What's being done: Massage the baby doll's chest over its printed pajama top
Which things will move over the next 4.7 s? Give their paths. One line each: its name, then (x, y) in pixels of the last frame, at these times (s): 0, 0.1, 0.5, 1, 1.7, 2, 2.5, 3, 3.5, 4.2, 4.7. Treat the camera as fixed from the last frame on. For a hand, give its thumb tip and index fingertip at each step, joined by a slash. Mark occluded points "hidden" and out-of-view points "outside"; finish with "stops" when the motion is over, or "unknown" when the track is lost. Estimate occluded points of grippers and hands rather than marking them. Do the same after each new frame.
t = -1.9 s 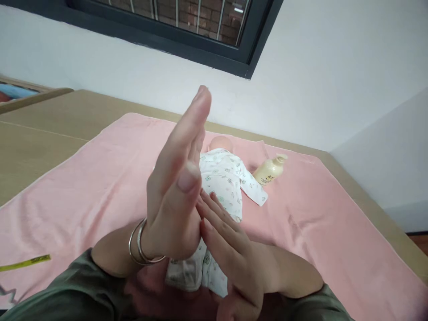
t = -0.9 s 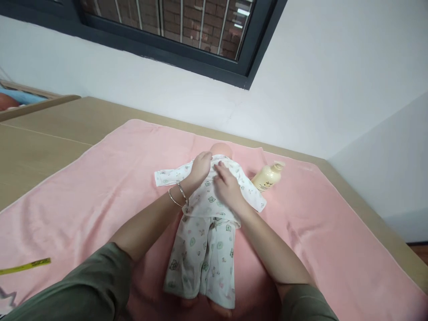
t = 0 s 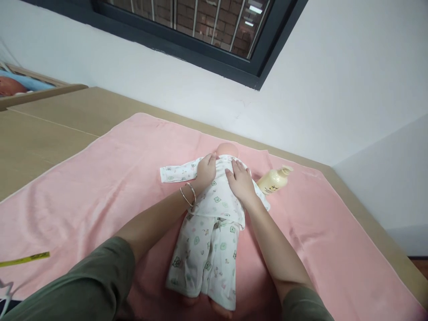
left hand: (213, 155)/(219, 159) (213, 155)/(219, 159) (214, 155)/(220, 160) (225, 165)/(225, 161) (228, 174)/(227, 163) (225, 170)/(225, 166) (226, 172)/(228, 169) (229, 177)/(231, 166) (223, 166)/(227, 162) (224, 168)/(227, 161) (219, 165)/(225, 163)
right hand: (226, 169)/(230, 160) (224, 174)/(228, 162) (226, 169)/(228, 160) (233, 166)/(232, 160) (236, 167)/(233, 162) (227, 175)/(229, 165) (230, 173)/(232, 165) (235, 169)/(230, 162) (229, 176)/(229, 168) (231, 171)/(230, 162) (223, 178)/(225, 167)

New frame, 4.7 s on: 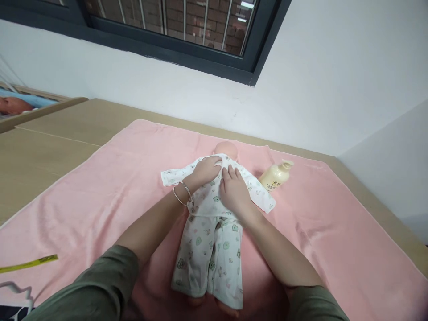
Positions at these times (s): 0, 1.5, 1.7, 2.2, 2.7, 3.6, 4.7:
left hand: (218, 165)/(224, 162) (224, 172)/(223, 168) (223, 169)/(223, 168) (222, 166)/(223, 161) (222, 165)/(223, 161) (222, 165)/(221, 162) (224, 168)/(224, 165)
right hand: (223, 178)/(224, 166) (232, 168)/(227, 163) (230, 173)/(227, 165) (230, 169)/(228, 160) (230, 169)/(227, 160) (231, 173)/(226, 173) (231, 169)/(227, 164)

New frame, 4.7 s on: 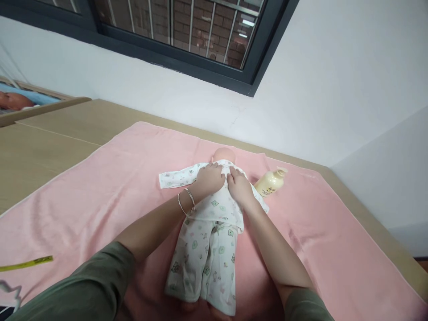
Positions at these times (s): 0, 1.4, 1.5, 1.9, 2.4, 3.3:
left hand: (221, 173)/(222, 170) (218, 168)/(217, 169) (214, 164)/(216, 168) (212, 160)/(214, 158) (212, 153)/(214, 152) (255, 152)/(269, 158)
right hand: (229, 174)/(225, 169) (228, 178)/(226, 167) (230, 179)/(227, 165) (221, 177)/(222, 165) (222, 176)/(221, 166) (289, 164)/(278, 161)

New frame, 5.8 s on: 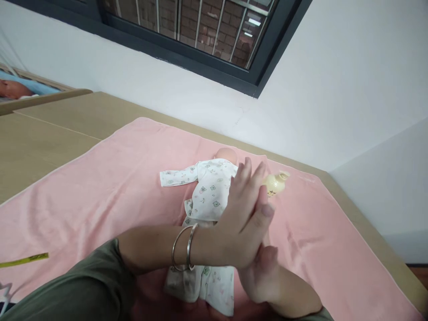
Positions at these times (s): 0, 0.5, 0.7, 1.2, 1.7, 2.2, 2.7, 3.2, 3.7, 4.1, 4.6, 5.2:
left hand: (275, 215)/(268, 162) (290, 265)/(282, 199) (279, 245)/(277, 180) (300, 276)/(287, 195) (241, 189)/(243, 139) (214, 153)/(220, 158) (216, 160)/(221, 166) (216, 160)/(220, 167) (216, 161)/(221, 167) (223, 166)/(223, 167) (222, 165)/(224, 166) (219, 169)/(222, 164)
right hand: (268, 240)/(269, 187) (296, 232)/(281, 176) (257, 246)/(278, 185) unknown

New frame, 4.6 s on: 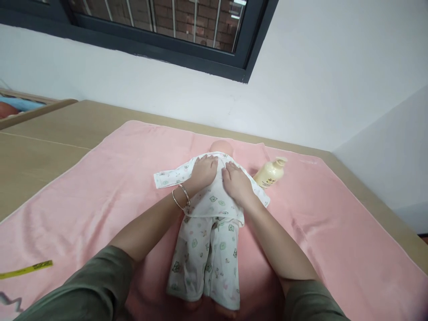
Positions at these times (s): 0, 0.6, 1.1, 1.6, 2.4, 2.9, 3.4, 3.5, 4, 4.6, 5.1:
left hand: (215, 159)/(219, 159) (213, 163)/(216, 158) (214, 163)/(217, 164) (217, 169)/(219, 174) (217, 170)/(218, 172) (218, 172)/(218, 172) (212, 166)/(216, 170) (215, 170)/(218, 173) (214, 163)/(213, 167) (214, 163)/(214, 165) (216, 163)/(216, 164)

